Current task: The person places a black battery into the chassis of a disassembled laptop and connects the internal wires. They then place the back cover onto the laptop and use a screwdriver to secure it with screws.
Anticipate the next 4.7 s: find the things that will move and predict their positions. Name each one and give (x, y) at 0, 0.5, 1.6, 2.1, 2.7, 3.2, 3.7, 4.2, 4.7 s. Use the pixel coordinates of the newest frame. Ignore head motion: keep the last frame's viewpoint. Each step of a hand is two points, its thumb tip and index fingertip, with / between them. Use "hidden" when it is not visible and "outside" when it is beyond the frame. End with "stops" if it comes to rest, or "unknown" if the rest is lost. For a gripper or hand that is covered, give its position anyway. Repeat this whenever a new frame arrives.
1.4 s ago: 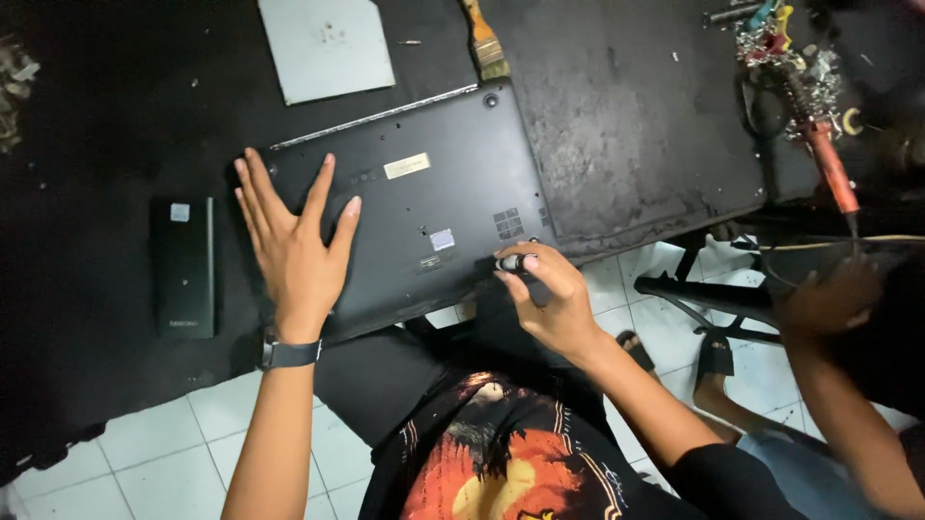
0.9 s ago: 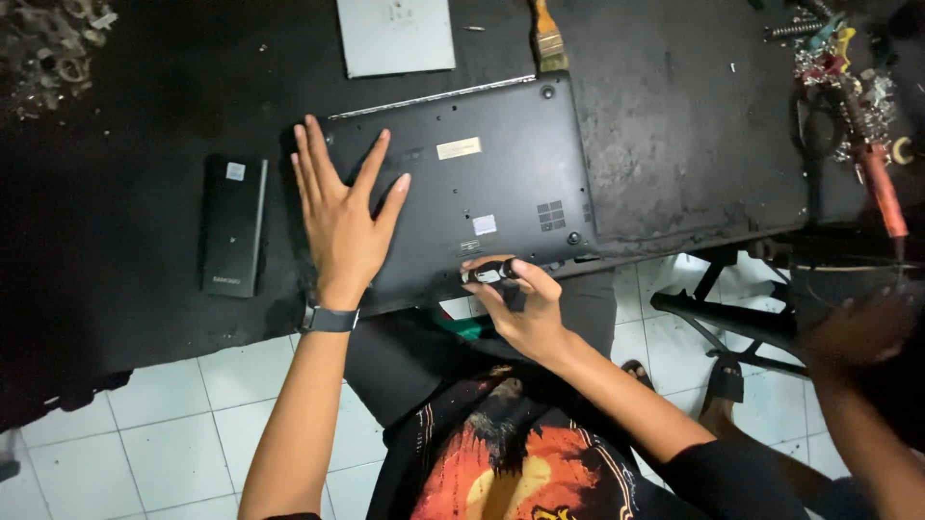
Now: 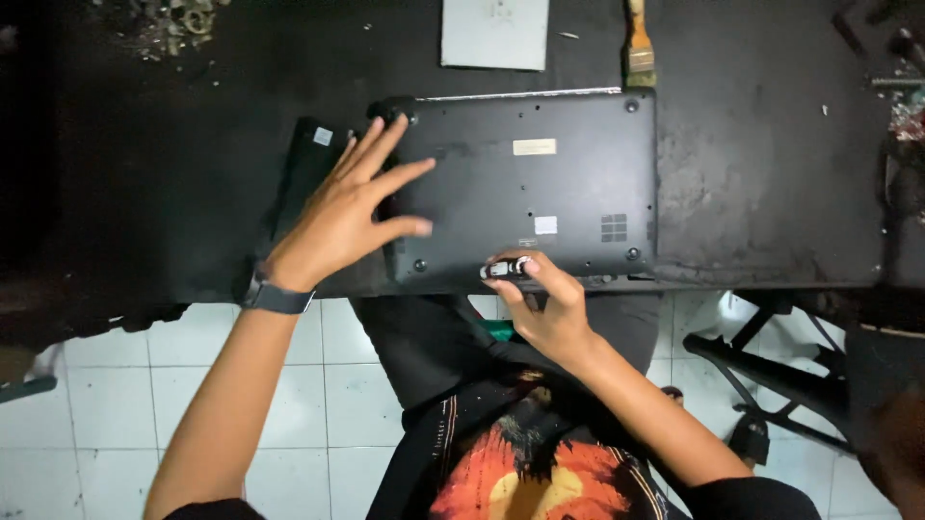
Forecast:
black and silver screwdriver: (504, 267) (422, 264) (436, 178) (394, 190) (430, 44) (391, 76) (387, 81) (470, 42) (447, 84)
left hand: (424, 226)/(436, 160) (404, 282)/(414, 184) (408, 289)/(400, 156) (410, 291)/(395, 167) (465, 208)/(408, 130) (470, 189)/(412, 138) (466, 186)/(412, 137) (465, 183)/(430, 131) (467, 182)/(439, 133)
right hand: (497, 281)/(524, 259) (416, 272)/(426, 249) (413, 211)/(450, 158) (392, 204)/(387, 168) (413, 80)/(453, 14) (387, 103)/(393, 36) (394, 111)/(384, 48) (453, 82)/(501, 3) (434, 113)/(445, 57)

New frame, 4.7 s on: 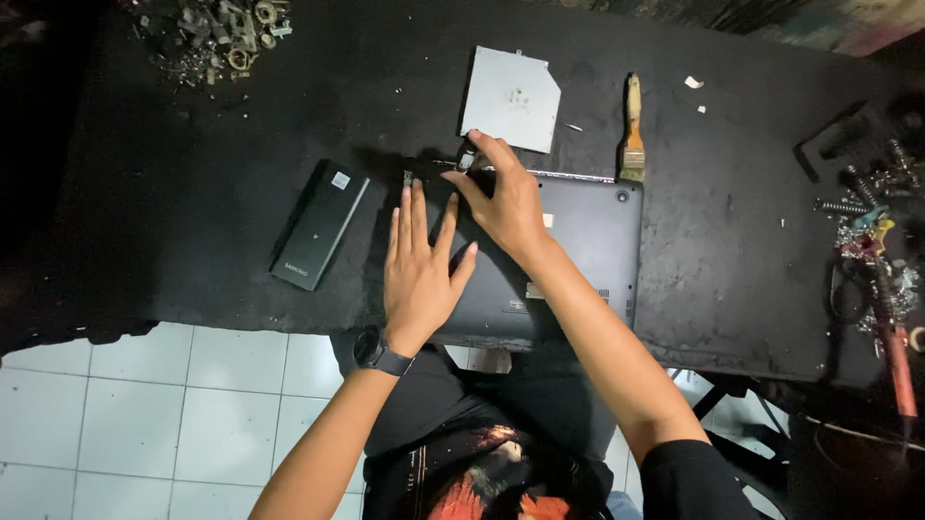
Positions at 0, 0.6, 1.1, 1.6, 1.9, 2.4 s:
black and silver screwdriver: (468, 156) (470, 152) (460, 164) (517, 149) (593, 158) (570, 173)
right hand: (451, 178)/(470, 134) (463, 175)/(488, 126) (445, 191)/(460, 127) (497, 170)/(537, 115) (570, 172)/(628, 138) (549, 187)/(580, 152)

